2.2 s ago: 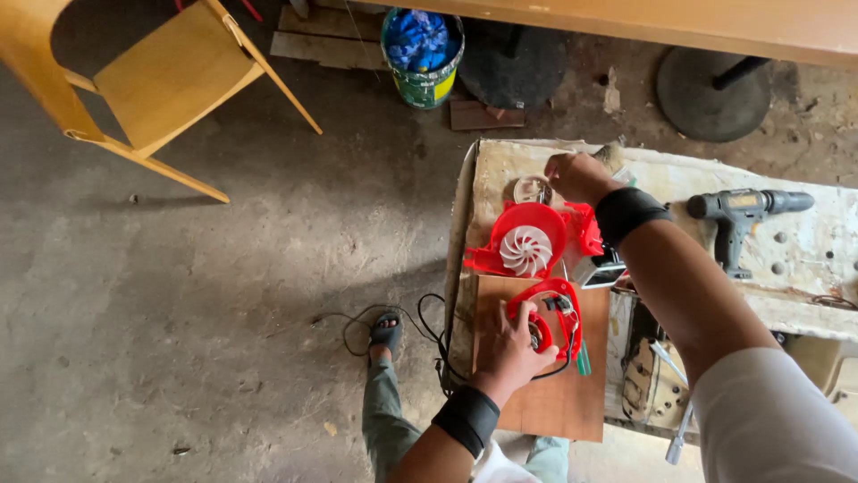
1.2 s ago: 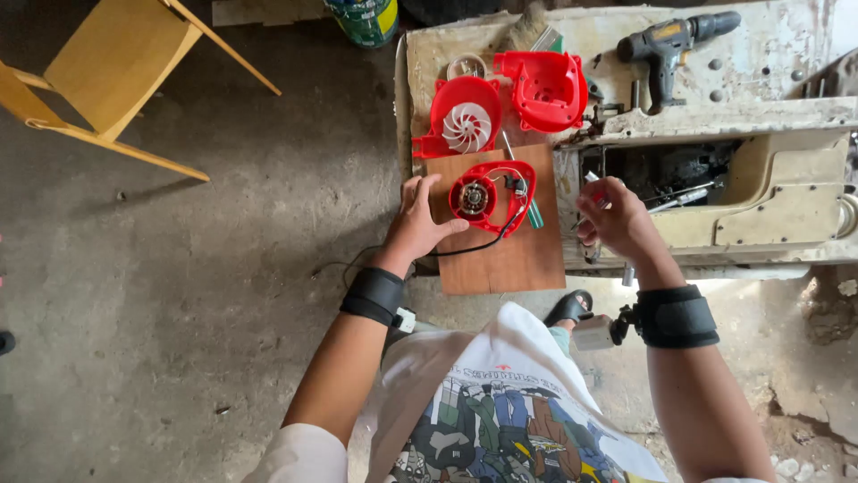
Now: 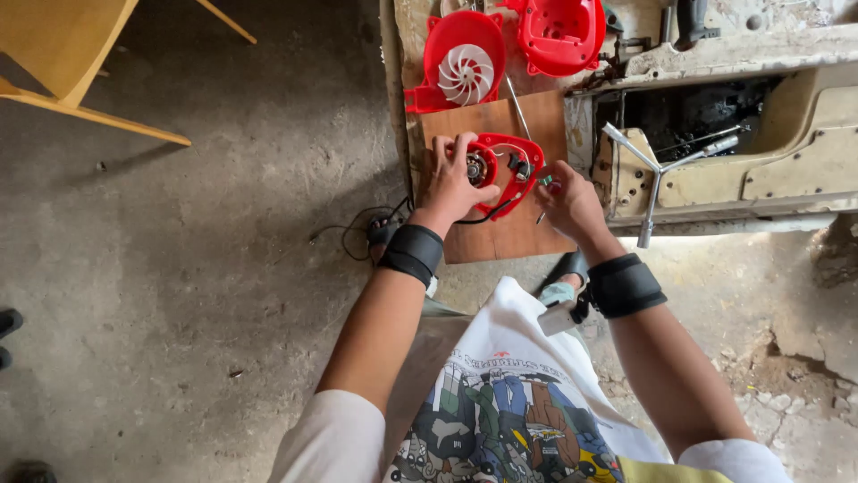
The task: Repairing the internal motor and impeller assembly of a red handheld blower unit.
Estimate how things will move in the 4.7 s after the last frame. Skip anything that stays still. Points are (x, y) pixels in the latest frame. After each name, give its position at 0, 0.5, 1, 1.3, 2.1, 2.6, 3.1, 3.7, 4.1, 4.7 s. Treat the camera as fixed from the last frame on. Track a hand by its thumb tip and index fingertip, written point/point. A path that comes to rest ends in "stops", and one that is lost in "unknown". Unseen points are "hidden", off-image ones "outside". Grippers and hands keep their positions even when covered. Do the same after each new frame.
small pink-handled screwdriver: (548, 189) (536, 194) (536, 194) (535, 202) (540, 220) (539, 221) (542, 216) (554, 179) (556, 176) (582, 180)
left hand: (494, 194)/(477, 142) (497, 200)/(494, 139) (496, 198)/(488, 146) (496, 199)/(497, 141) (498, 206)/(502, 201) (509, 204)/(500, 200) (493, 203)/(484, 204) (514, 195)/(524, 179) (504, 213)/(500, 190) (504, 216)/(506, 193)
right hand: (539, 189)/(543, 178) (520, 189)/(520, 184) (519, 190)/(519, 183) (521, 201)/(519, 179) (534, 197)/(534, 197) (533, 198)/(532, 206) (537, 191)/(535, 197) (543, 166)/(544, 167) (546, 166)/(547, 165) (574, 184)/(574, 171)

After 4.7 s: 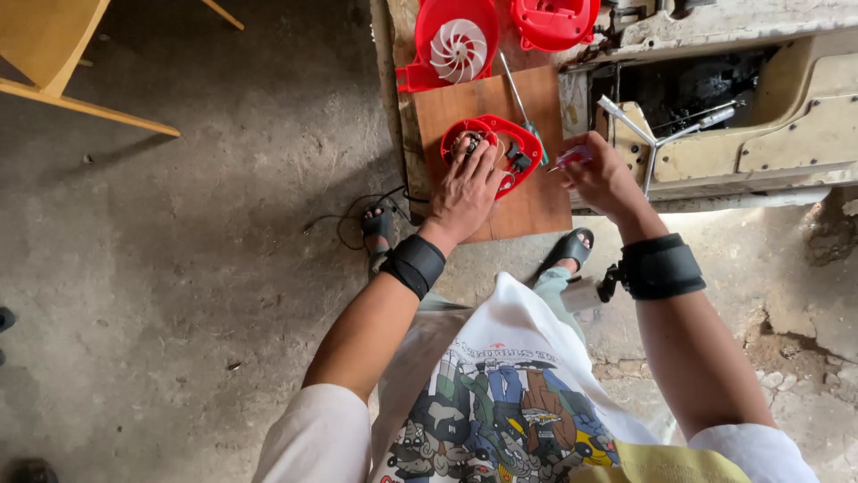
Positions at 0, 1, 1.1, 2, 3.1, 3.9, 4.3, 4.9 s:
red blower motor housing with wiring: (492, 154) (490, 138) (491, 138) (490, 139) (494, 140) stops
small pink-handled screwdriver: (572, 157) (544, 143) (543, 143) (531, 151) (526, 150) (537, 149) stops
left hand: (495, 196)/(496, 171) (499, 184)/(492, 167) (499, 185)/(492, 167) (494, 186)/(490, 170) (498, 184)/(494, 167) (499, 179)/(499, 157) (496, 178)/(498, 156) (502, 183)/(498, 163)
right hand: (564, 161)/(565, 148) (534, 152)/(544, 144) (533, 152)/(544, 143) (517, 154)/(538, 147) (527, 165)/(529, 151) (537, 180)/(505, 159) (542, 156)/(544, 144) (531, 156)/(550, 149)

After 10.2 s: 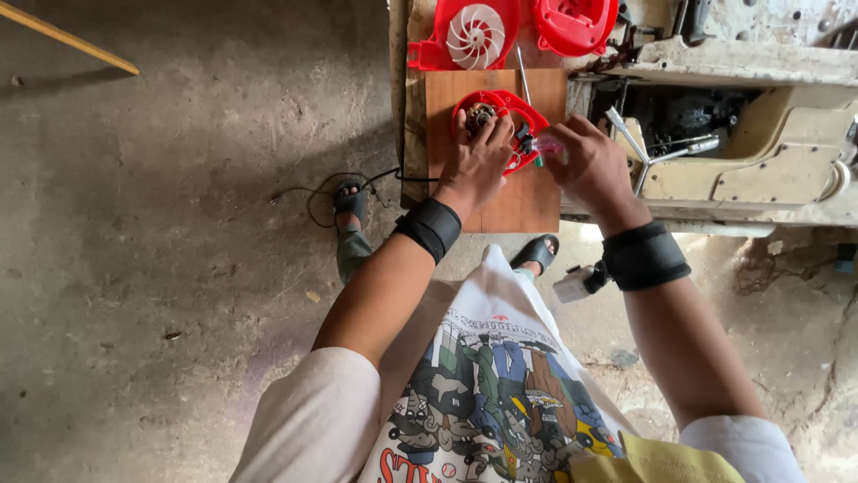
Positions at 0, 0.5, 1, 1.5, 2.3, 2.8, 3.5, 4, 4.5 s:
left hand: (502, 173)/(505, 152) (502, 175)/(505, 154) (504, 173)/(505, 150) (509, 168)/(527, 141) (513, 167)/(514, 155) (508, 166)/(516, 157) (506, 181)/(514, 148) stops
right hand: (543, 154)/(544, 143) (541, 153)/(560, 149) (541, 149)/(560, 159) (542, 156)/(543, 148) (543, 163)/(544, 148) (543, 164)/(548, 146) (546, 166)/(551, 150) (540, 150)/(545, 142) (529, 153)/(549, 149)

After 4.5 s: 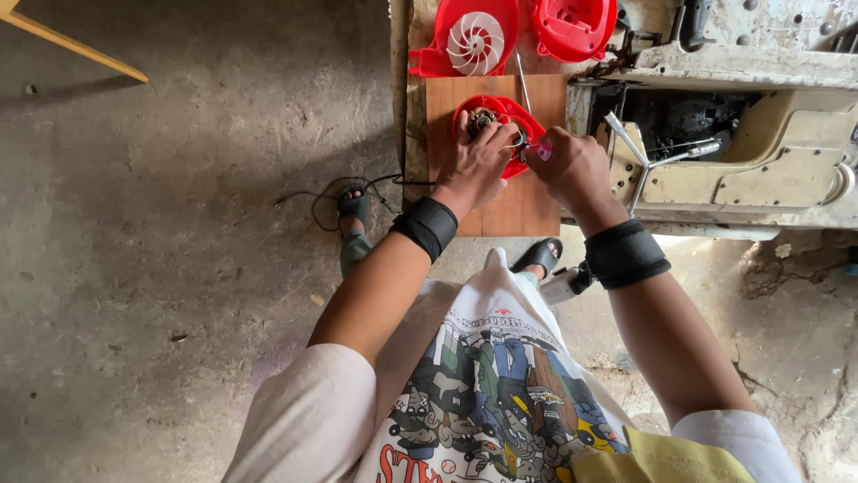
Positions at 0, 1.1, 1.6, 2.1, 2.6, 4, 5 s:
small pink-handled screwdriver: (540, 150) (542, 143) (542, 150) (545, 142) (546, 149) (588, 167) (511, 108)
left hand: (498, 173)/(514, 151) (502, 177)/(510, 151) (500, 172)/(509, 155) (500, 176)/(508, 154) (501, 176)/(510, 159) (492, 164)/(496, 150) (387, 177)/(380, 157)
right hand: (526, 154)/(546, 151) (529, 152)/(543, 142) (524, 153)/(546, 151) (533, 150)/(546, 139) (526, 150)/(549, 152) (581, 175)/(589, 159) (510, 115)/(513, 105)

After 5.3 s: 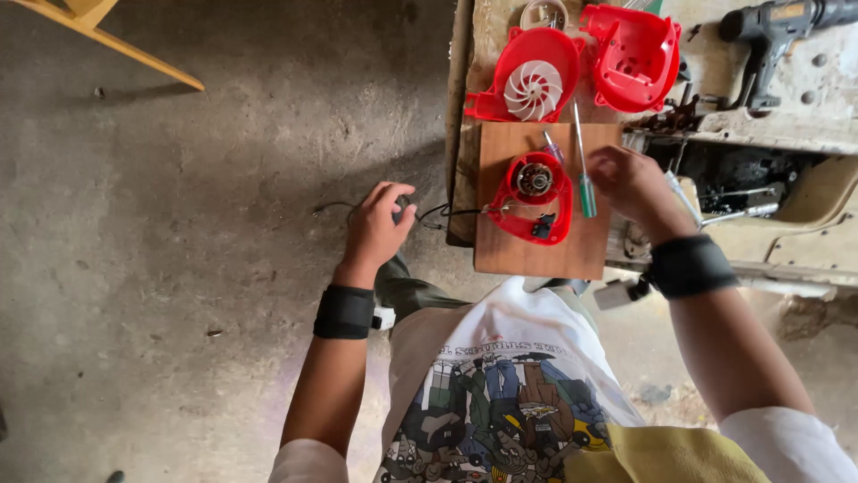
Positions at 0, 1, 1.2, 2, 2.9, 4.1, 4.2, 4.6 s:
red blower motor housing with wiring: (532, 199) (545, 171) (535, 175) (517, 180) (525, 173) stops
left hand: (414, 205)/(410, 187) (515, 184)/(511, 182) (490, 193)/(482, 168) (504, 213)/(503, 210) (483, 206)/(488, 196) (425, 212)/(424, 205) (440, 207)/(438, 200) (462, 219)/(456, 208)
right hand: (593, 172)/(595, 159) (568, 227)/(570, 213) (576, 222)/(577, 213) (546, 210)/(546, 212) (568, 228)/(567, 234) (674, 233)/(666, 232) (681, 232)/(671, 230) (735, 206)/(724, 204)

